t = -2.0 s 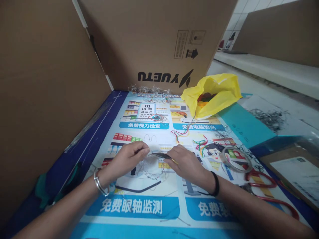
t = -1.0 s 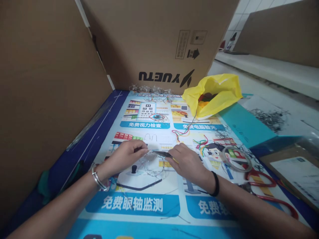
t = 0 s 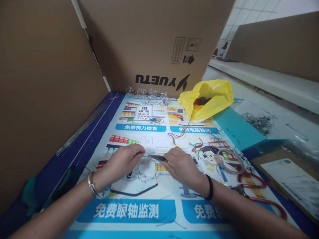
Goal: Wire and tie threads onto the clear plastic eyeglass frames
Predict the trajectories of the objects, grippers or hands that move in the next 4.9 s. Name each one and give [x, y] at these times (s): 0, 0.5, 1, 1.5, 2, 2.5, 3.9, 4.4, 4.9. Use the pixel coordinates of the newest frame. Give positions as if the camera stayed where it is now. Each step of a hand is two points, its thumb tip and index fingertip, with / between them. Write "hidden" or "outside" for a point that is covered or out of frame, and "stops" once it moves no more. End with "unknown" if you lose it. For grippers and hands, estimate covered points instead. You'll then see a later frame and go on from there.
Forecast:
yellow-handled needle-nose pliers: [162, 159] [161, 160] [160, 160] [161, 160] [166, 159] [156, 190] [156, 185] [156, 183] [157, 181]
left hand: [143, 154]/[144, 156] [141, 154]/[144, 157] [140, 154]/[144, 158] [140, 159]/[145, 153] [139, 157]/[141, 158] [139, 156]/[139, 160] stops
right hand: [162, 162]/[166, 162] [161, 163]/[165, 163] [161, 163]/[164, 163] [161, 164]/[164, 162] [167, 164]/[169, 161] [165, 190]/[159, 181] [163, 184]/[160, 178] [159, 187]/[162, 180] [160, 185]/[160, 176]

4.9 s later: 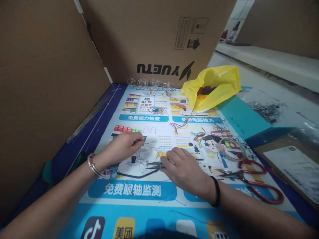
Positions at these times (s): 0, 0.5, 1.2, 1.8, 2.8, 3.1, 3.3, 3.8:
round silver wire frame with loops: [147, 155] [148, 154] [148, 154] [147, 154] [148, 153] [148, 150] stops
left hand: [142, 142]/[141, 147] [142, 143]/[142, 147] [143, 144]/[144, 148] [143, 142]/[145, 146] [144, 168]/[145, 159] [145, 159]/[144, 160] [145, 157]/[143, 160] [146, 153]/[142, 157]
right hand: [163, 169]/[162, 161] [169, 167]/[163, 160] [163, 170]/[165, 163] [163, 169]/[163, 163] [163, 167]/[162, 160] [167, 166]/[166, 157] stops

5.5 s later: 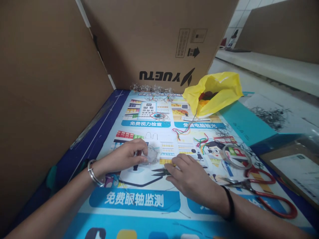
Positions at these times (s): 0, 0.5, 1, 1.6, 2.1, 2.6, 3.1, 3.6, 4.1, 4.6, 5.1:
yellow-handled needle-nose pliers: [165, 173] [167, 172] [168, 162] [174, 160] [165, 158] [165, 158] [172, 143] [162, 133] [157, 134] stops
round silver wire frame with loops: [152, 154] [151, 154] [151, 153] [151, 154] [152, 153] [151, 154] [149, 153] [146, 152] [146, 151] stops
left hand: [147, 159]/[145, 159] [147, 159]/[147, 155] [146, 159]/[148, 153] [146, 160]/[149, 149] [146, 161]/[151, 148] [142, 158]/[151, 147] [140, 153]/[145, 150] [140, 152]/[144, 150] [140, 150]/[144, 147] [140, 149]/[143, 149] [141, 146]/[140, 149]
right hand: [168, 177]/[166, 168] [172, 176]/[170, 170] [171, 166]/[169, 159] [178, 163]/[175, 157] [168, 161]/[166, 156] [168, 162]/[167, 156] [173, 145]/[176, 144] [162, 136]/[166, 135] [161, 136]/[160, 136] stops

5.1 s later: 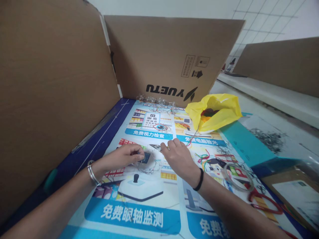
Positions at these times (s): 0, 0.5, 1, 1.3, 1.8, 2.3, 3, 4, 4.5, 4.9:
yellow-handled needle-nose pliers: [159, 148] [158, 150] [157, 151] [157, 151] [159, 150] [161, 153] [164, 157] [163, 161] stops
left hand: [144, 156]/[143, 160] [146, 153]/[142, 159] [146, 150]/[142, 156] [147, 149]/[143, 155] [145, 148]/[142, 152] [145, 149]/[144, 150] [135, 152]/[149, 156] [138, 155]/[147, 161] [139, 153]/[144, 161] [136, 157]/[142, 164]
right hand: [165, 150]/[163, 146] [165, 152]/[161, 147] [164, 153]/[160, 147] [164, 153]/[159, 146] [162, 154]/[160, 146] [160, 158]/[160, 153] [163, 161]/[163, 157] [163, 166]/[163, 162] stops

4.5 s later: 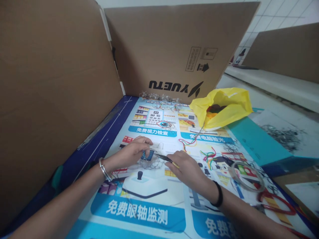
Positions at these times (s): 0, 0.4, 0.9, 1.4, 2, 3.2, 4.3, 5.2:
round silver wire frame with loops: [151, 161] [151, 162] [150, 163] [151, 164] [150, 166] [154, 168] stops
left hand: [142, 151]/[148, 159] [140, 154]/[146, 162] [136, 154]/[141, 161] [142, 151]/[139, 158] [142, 152]/[143, 154] [151, 154]/[154, 156] [153, 153]/[154, 158] [153, 158]/[152, 160]

